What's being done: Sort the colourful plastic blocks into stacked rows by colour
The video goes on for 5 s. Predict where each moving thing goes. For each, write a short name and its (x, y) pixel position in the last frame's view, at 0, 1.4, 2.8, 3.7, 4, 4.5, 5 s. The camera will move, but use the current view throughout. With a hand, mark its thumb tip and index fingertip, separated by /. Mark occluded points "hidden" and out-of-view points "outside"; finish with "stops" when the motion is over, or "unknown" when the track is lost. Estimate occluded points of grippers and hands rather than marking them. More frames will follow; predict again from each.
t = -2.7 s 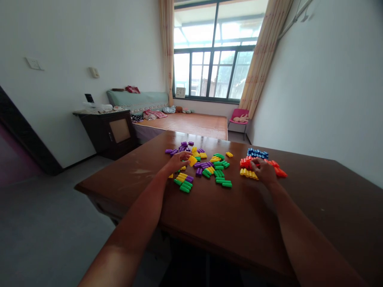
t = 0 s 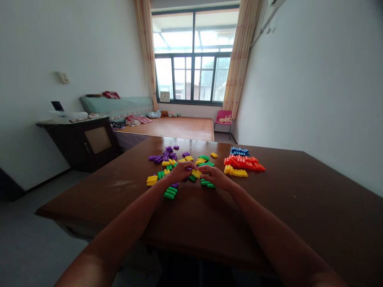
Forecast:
yellow plastic block: (196, 173) (227, 172) (228, 175) (228, 175) hidden hidden hidden
yellow plastic block: (152, 180) (152, 180) (152, 180) (152, 180) (152, 180) (152, 182) (182, 167)
left hand: (196, 174)/(197, 171) (166, 168)/(169, 162) (165, 152)/(165, 151) (166, 153)/(166, 152) (162, 152)/(162, 150) (157, 184)/(161, 175) (187, 171)/(188, 162)
right hand: (199, 177)/(197, 170) (225, 172)/(229, 174) (231, 172)/(232, 171) (233, 169)/(234, 169) (231, 175)/(230, 173) (228, 165)/(229, 167) (203, 173)/(201, 170)

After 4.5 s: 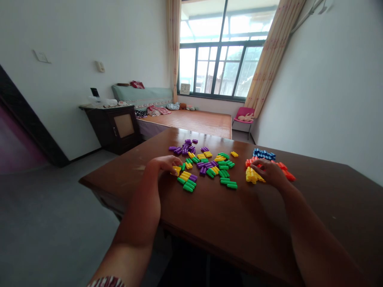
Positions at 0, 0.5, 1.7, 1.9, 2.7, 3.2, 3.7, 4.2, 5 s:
yellow plastic block: (176, 171) (206, 161) (267, 181) (262, 179) hidden hidden hidden hidden hidden
yellow plastic block: (215, 170) (215, 170) (215, 170) (215, 170) (213, 171) (213, 172) (223, 167) (264, 170) (260, 172)
left hand: (177, 173)/(181, 165) (207, 166)/(209, 157) (206, 164)/(209, 162) (207, 165)/(210, 164) (213, 174)/(211, 171) (214, 175)/(214, 169) (223, 170)/(222, 167) (212, 161)/(212, 159) (196, 153)/(199, 151)
right hand: (252, 166)/(253, 168) (224, 171)/(222, 166) (264, 183)/(268, 184) (260, 186)/(265, 184) (249, 169)/(252, 173) (242, 169)/(245, 171) (224, 170)/(221, 165) (266, 169)/(266, 169) (267, 165)/(267, 168)

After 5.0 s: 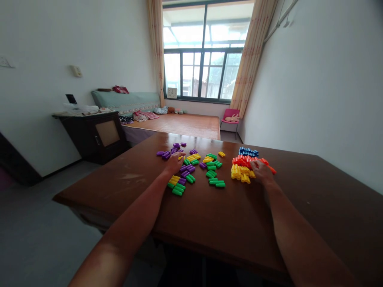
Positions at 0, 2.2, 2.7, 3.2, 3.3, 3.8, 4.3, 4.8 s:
yellow plastic block: (180, 158) (245, 169) (243, 170) hidden hidden hidden hidden hidden
yellow plastic block: (196, 156) (196, 156) (196, 156) (198, 156) (197, 156) (192, 157) (220, 163) (260, 171)
left hand: (184, 157)/(186, 155) (200, 166)/(205, 165) (192, 159)/(196, 157) (200, 158)/(200, 157) (199, 158)/(198, 156) (194, 161)/(191, 156) (220, 164)/(216, 162) (187, 157)/(189, 156)
right hand: (251, 162)/(251, 165) (245, 167)/(246, 165) (244, 166)/(248, 168) (248, 161)/(247, 160) (248, 161)/(246, 160) (244, 162)/(243, 161) (224, 164)/(220, 159) (262, 170)/(259, 169)

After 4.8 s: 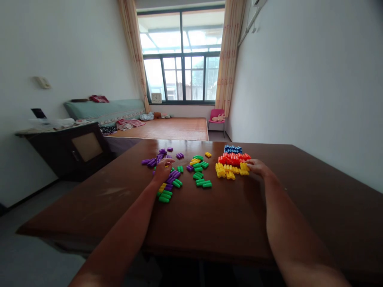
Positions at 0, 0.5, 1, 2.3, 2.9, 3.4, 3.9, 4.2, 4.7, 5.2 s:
yellow plastic block: (244, 167) (240, 169) (237, 169) hidden hidden hidden hidden hidden hidden hidden
yellow plastic block: (162, 164) (158, 165) (154, 165) (194, 171) (235, 169) (231, 170) (229, 170) hidden hidden hidden
yellow plastic block: (159, 176) (159, 176) (159, 176) (159, 176) (159, 176) (160, 176) (161, 176) (163, 170) (189, 175) (247, 163)
left hand: (172, 163)/(175, 161) (171, 164)/(174, 162) (155, 163)/(156, 161) (195, 175)/(195, 164) (183, 168)/(185, 163) (176, 161)/(177, 159) (165, 176)/(163, 177) (169, 171)/(168, 168) (193, 175)/(189, 173) (180, 164)/(180, 166)
right hand: (245, 166)/(243, 165) (238, 164)/(237, 167) (242, 163)/(243, 166) (193, 176)/(193, 171) (230, 165)/(235, 167) (229, 171)/(235, 173) (230, 163)/(233, 166) (220, 163)/(221, 165) (193, 177)/(192, 173) (248, 161)/(247, 161)

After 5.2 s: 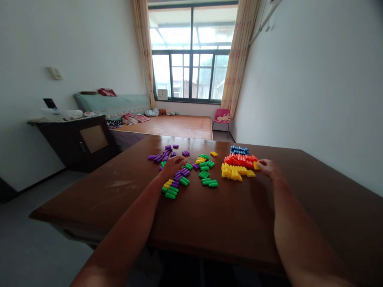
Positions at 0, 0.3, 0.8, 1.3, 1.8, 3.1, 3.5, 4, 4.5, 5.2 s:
yellow plastic block: (256, 165) (252, 170) (251, 172) (251, 172) (251, 172) (251, 172) (251, 172) (251, 172) hidden hidden
yellow plastic block: (168, 184) (168, 184) (168, 184) (168, 184) (188, 164) (247, 160) (208, 163) (208, 160) (235, 166) (232, 167)
left hand: (187, 161)/(187, 163) (188, 163)/(187, 165) (175, 161)/(173, 163) (166, 188)/(169, 182) (189, 166)/(190, 162) (194, 170)/(195, 169) (202, 175)/(202, 170) (200, 176)/(198, 176) unknown
right hand: (255, 163)/(254, 163) (251, 168)/(252, 169) (247, 176)/(251, 173) (248, 165)/(251, 162) (218, 162)/(216, 160) (250, 163)/(252, 164) (213, 167)/(213, 165) (209, 163)/(207, 163) (237, 163)/(237, 165) (235, 158)/(233, 155)

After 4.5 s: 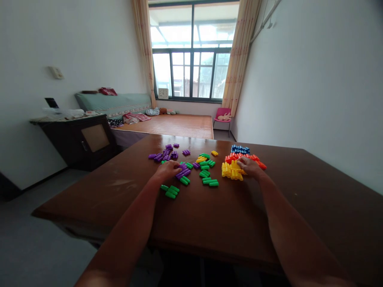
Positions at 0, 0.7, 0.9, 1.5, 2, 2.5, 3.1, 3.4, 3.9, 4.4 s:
yellow plastic block: hidden (201, 159) (203, 159) (198, 161) (182, 162) (183, 162) (182, 160) (197, 164) (192, 163) (188, 157)
yellow plastic block: (202, 161) (202, 161) (202, 161) (202, 161) (202, 161) (196, 161) (193, 171) (195, 171) (192, 169) (194, 166)
right hand: (238, 163)/(238, 164) (236, 157)/(233, 154) (236, 157)/(233, 154) (232, 159)/(228, 156) (215, 162)/(211, 160) (201, 165)/(200, 161) (200, 172)/(198, 165) stops

